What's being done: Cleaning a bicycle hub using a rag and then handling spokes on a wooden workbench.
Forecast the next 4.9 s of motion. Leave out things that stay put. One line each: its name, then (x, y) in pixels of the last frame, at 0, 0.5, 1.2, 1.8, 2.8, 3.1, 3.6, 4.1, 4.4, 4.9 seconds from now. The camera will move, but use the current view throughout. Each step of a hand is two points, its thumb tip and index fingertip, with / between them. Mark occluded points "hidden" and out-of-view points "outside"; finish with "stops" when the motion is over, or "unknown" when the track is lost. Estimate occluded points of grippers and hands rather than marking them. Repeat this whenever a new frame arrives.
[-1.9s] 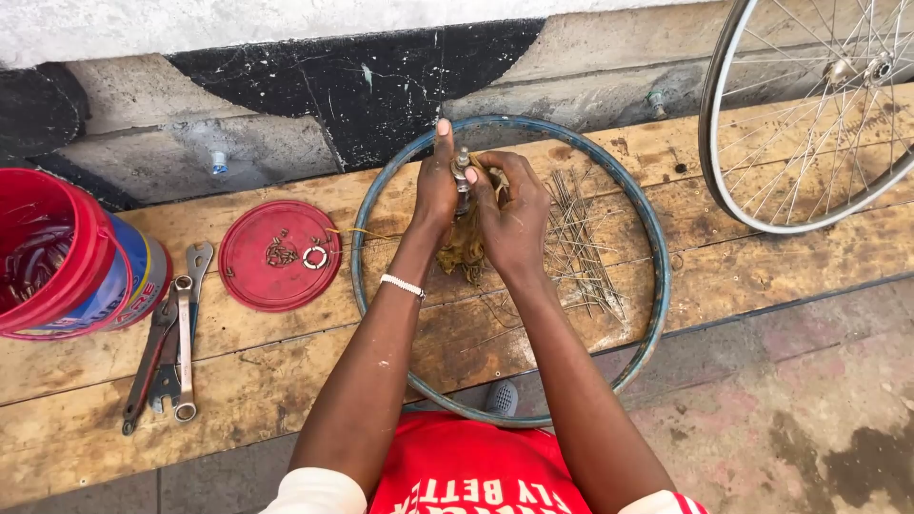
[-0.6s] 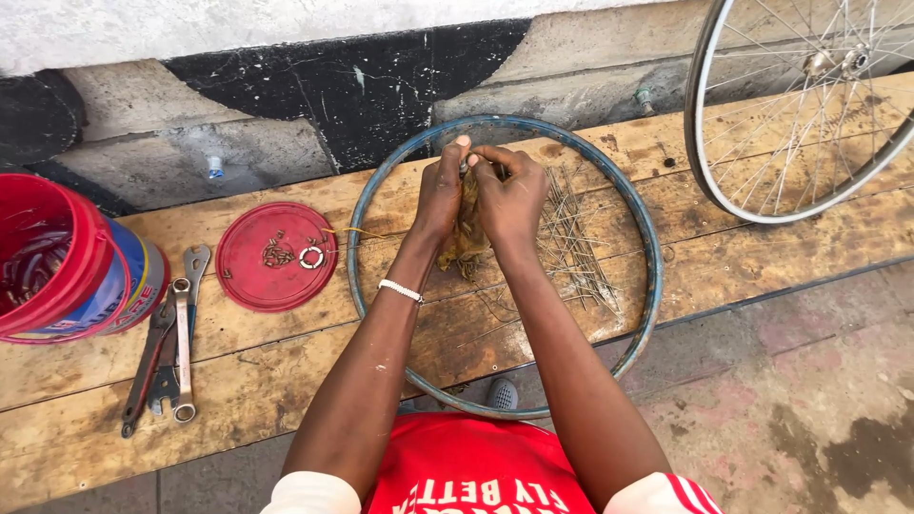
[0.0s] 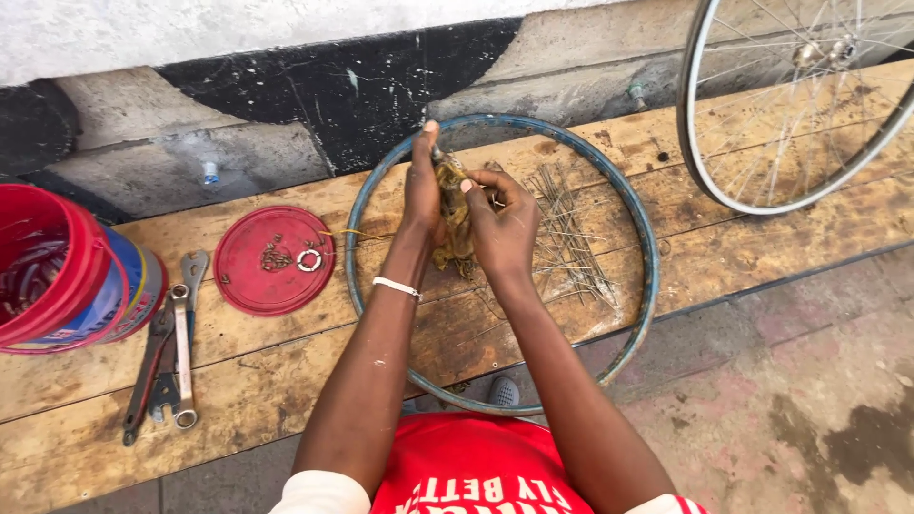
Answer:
silver bicycle hub: (441, 160) (456, 167) (446, 180) (457, 186) (445, 166) (454, 174) (460, 195) (446, 182) (454, 176) (462, 189)
dirty yellow-brown rag: (454, 217) (461, 228) (451, 234) (467, 231) (457, 215) (456, 220) (459, 234) (477, 230) (465, 236) (461, 247)
left hand: (435, 120)/(462, 150) (445, 124)/(476, 146) (419, 136)/(454, 143) (444, 127)/(467, 142) (450, 127)/(468, 132) (452, 166)/(474, 148) (461, 176)/(474, 164) (436, 150)/(462, 144) (447, 144)/(469, 131) (460, 150)/(480, 142)
right hand: (466, 190)/(463, 176) (473, 164)/(468, 156) (441, 192)/(457, 156) (460, 177)/(476, 168) (475, 163)/(482, 155) (477, 156)/(482, 154) (473, 152)/(479, 150) (523, 171)/(530, 165) (483, 168)/(479, 154) (471, 187)/(460, 178)

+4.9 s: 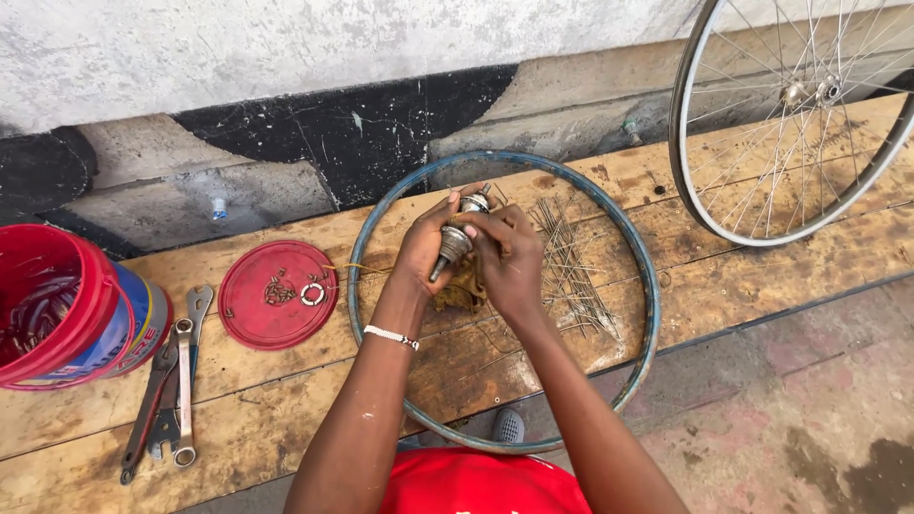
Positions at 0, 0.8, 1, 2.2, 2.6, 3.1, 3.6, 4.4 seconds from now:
silver bicycle hub: (463, 228) (464, 248) (468, 247) (461, 239) (453, 222) (468, 248) (454, 229) (455, 248)
dirty yellow-brown rag: (463, 286) (476, 279) (470, 284) (467, 280) (476, 271) (465, 283) (480, 272) (461, 289)
left hand: (460, 191)/(480, 183) (463, 194)/(494, 199) (449, 179)/(504, 204) (463, 217)/(475, 200) (445, 197)/(462, 198) (485, 218)/(493, 214) (437, 186)/(470, 189) (428, 196)/(465, 225)
right hand: (472, 227)/(461, 219) (489, 223)/(490, 211) (491, 220)/(495, 216) (472, 202)/(478, 197) (494, 204)/(495, 198) (483, 211)/(481, 202) (506, 212)/(508, 202) (469, 217)/(472, 215)

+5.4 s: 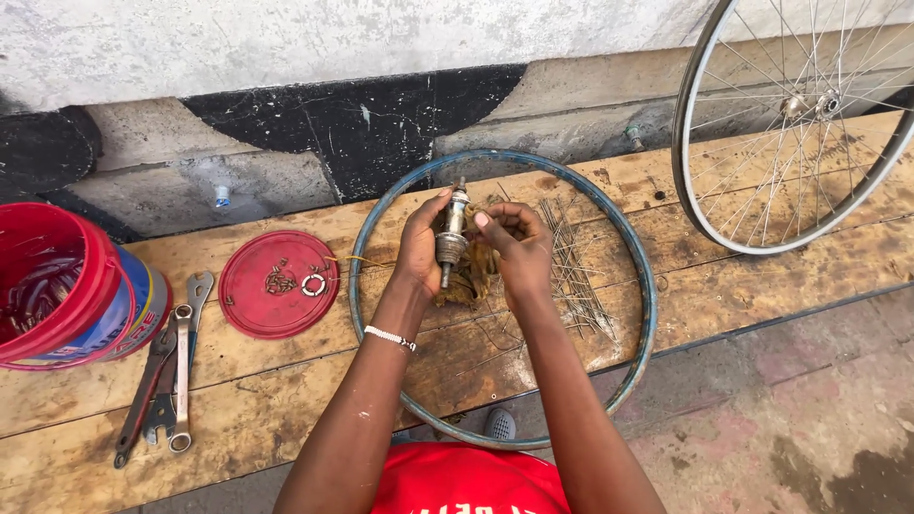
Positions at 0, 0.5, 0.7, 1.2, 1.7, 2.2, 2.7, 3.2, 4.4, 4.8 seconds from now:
silver bicycle hub: (453, 230) (459, 213) (456, 196) (461, 208) (459, 217) (450, 212) (453, 213) (462, 239) (454, 217) (462, 232)
dirty yellow-brown rag: (471, 274) (457, 279) (455, 272) (464, 256) (469, 262) (457, 267) (453, 275) (454, 287) (449, 273) (454, 277)
left hand: (452, 192)/(463, 193) (455, 171)/(462, 159) (454, 171)/(456, 160) (454, 174)/(460, 154) (441, 160)/(459, 177) (430, 153)/(445, 201) (453, 156)/(434, 199) (469, 167)/(447, 208) (451, 150)/(436, 193) (464, 158)/(446, 203)
right hand: (483, 220)/(490, 213) (453, 212)/(465, 206) (458, 209)/(463, 197) (519, 193)/(498, 185) (487, 229)/(477, 224) (445, 244)/(458, 225) (448, 240)/(447, 230) (473, 216)/(456, 236) (467, 212)/(459, 205) (478, 211)/(472, 211)

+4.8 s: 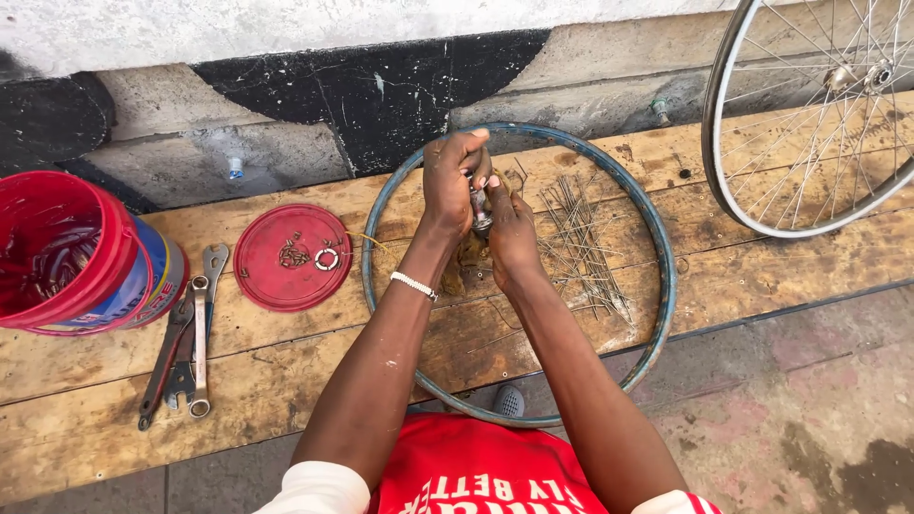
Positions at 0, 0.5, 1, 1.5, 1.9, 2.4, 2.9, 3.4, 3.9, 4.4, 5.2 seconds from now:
silver bicycle hub: (478, 207) (482, 209) (471, 181) (497, 207) (473, 167) (465, 183) (474, 160) (482, 178) (475, 175) (465, 178) (461, 194)
dirty yellow-brown rag: (468, 254) (475, 244) (473, 234) (461, 266) (475, 215) (472, 221) (488, 203) (480, 229) (483, 210) stops
left hand: (482, 129)/(463, 176) (478, 126)/(457, 174) (460, 117)/(454, 167) (508, 154)/(532, 182) (463, 114)/(485, 150) (451, 120)/(469, 134) (469, 119)/(482, 129) (451, 121)/(476, 169) (433, 120)/(463, 162) (422, 116)/(455, 164) (434, 99)/(438, 161)
right hand: (496, 185)/(489, 186) (529, 176)/(500, 178) (482, 199)/(482, 185) (512, 185)/(497, 193) (506, 192)/(485, 170) (491, 192)/(496, 173) (487, 183)/(509, 163) (498, 171)/(496, 170) (510, 184)/(522, 169) (475, 197)/(486, 172) (497, 191)/(486, 179)

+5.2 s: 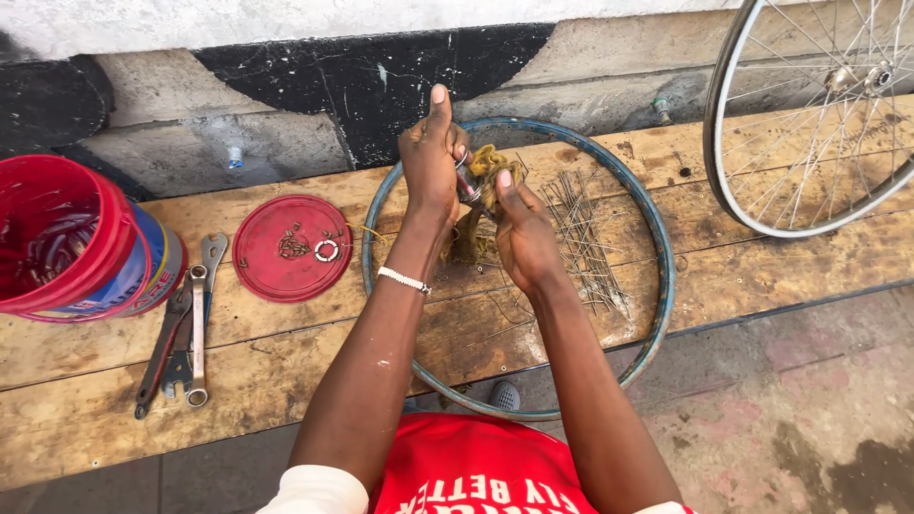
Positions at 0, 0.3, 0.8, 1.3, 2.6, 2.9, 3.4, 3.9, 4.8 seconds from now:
silver bicycle hub: (466, 186) (468, 165) (459, 165) (476, 171) (487, 186) (502, 188) (513, 194) (503, 194) (497, 202)
left hand: (440, 89)/(443, 152) (444, 100)/(458, 158) (420, 119)/(489, 132) (452, 94)/(497, 157) (427, 121)/(425, 132) (426, 123)/(445, 140) (479, 174)/(474, 173) (489, 178)/(473, 163) (478, 179)/(475, 180)
right hand: (501, 184)/(490, 172) (485, 181)/(505, 173) (466, 194)/(482, 161) (500, 158)/(492, 173) (495, 200)/(506, 180) (524, 196)/(508, 196) (528, 195)/(505, 205) (511, 204)/(493, 209) (513, 195)/(487, 224)

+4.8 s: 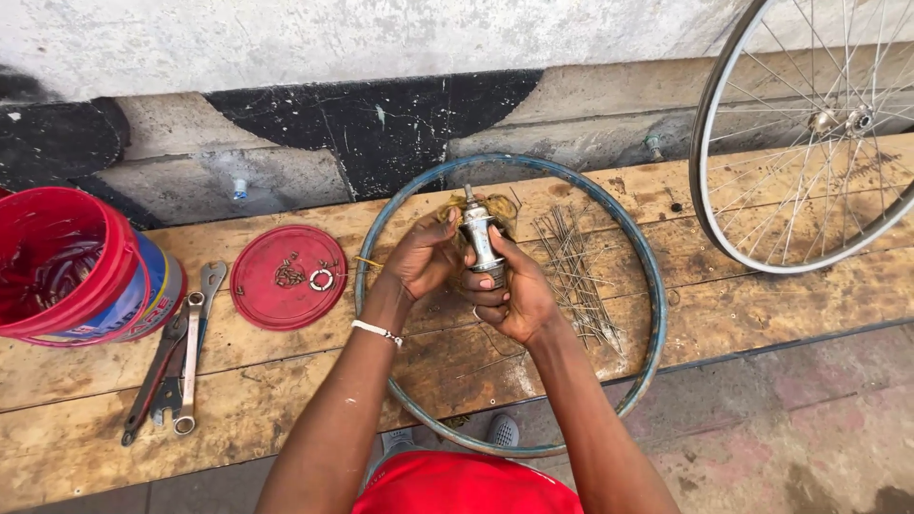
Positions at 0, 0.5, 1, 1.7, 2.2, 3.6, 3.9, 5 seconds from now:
silver bicycle hub: (480, 238) (482, 235) (489, 226) (469, 245) (475, 228) (459, 229) (463, 222) (458, 208)
dirty yellow-brown rag: (463, 228) (452, 242) (460, 240) (470, 225) (465, 257) (488, 240) (507, 227) (468, 269)
left hand: (463, 216)/(461, 217) (457, 211)/(453, 211) (467, 217)/(473, 208) (445, 209)/(462, 200) (467, 210)/(468, 191) (439, 208)/(454, 204) (434, 211)/(441, 207) (459, 139)/(455, 178)
right hand: (496, 232)/(470, 260) (494, 229)/(475, 251) (487, 238)/(502, 240) (481, 231)/(469, 258) (481, 233)/(472, 254) (514, 206)/(510, 226) (539, 192)/(525, 210) (461, 220)/(461, 235)

